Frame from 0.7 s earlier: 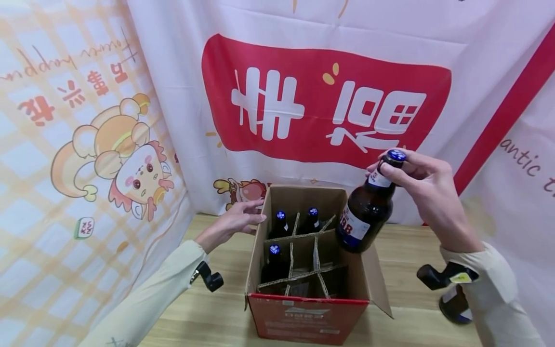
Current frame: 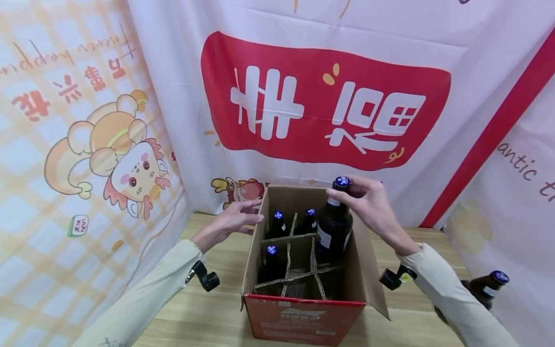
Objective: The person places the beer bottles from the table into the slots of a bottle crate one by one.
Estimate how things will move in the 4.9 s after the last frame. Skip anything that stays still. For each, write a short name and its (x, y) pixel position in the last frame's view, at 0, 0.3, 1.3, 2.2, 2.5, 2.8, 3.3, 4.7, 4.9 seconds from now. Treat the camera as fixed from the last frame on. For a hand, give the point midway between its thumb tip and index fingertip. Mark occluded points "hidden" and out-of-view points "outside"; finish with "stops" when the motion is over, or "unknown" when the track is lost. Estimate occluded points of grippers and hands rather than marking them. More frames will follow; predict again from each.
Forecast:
brown beer bottle with blue cap: (334, 226) (331, 232) (326, 245) (328, 254) stops
brown beer bottle with blue cap: (475, 293) (475, 293) (475, 293) (475, 293) (475, 293) (475, 293) (475, 293) hidden (462, 293)
right hand: (327, 188) (319, 197) (321, 216) (321, 229) (324, 213) (341, 202) (365, 203) unknown

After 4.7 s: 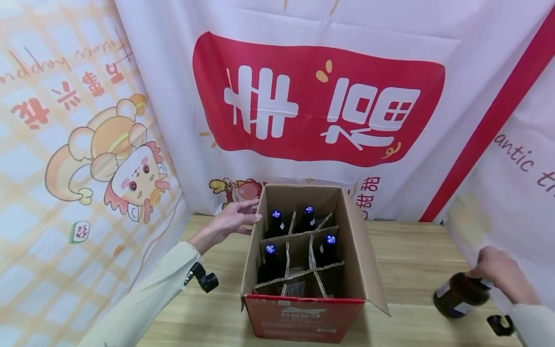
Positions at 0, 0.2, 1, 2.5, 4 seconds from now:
brown beer bottle with blue cap: hidden (453, 285) (400, 254) (397, 221) (309, 234)

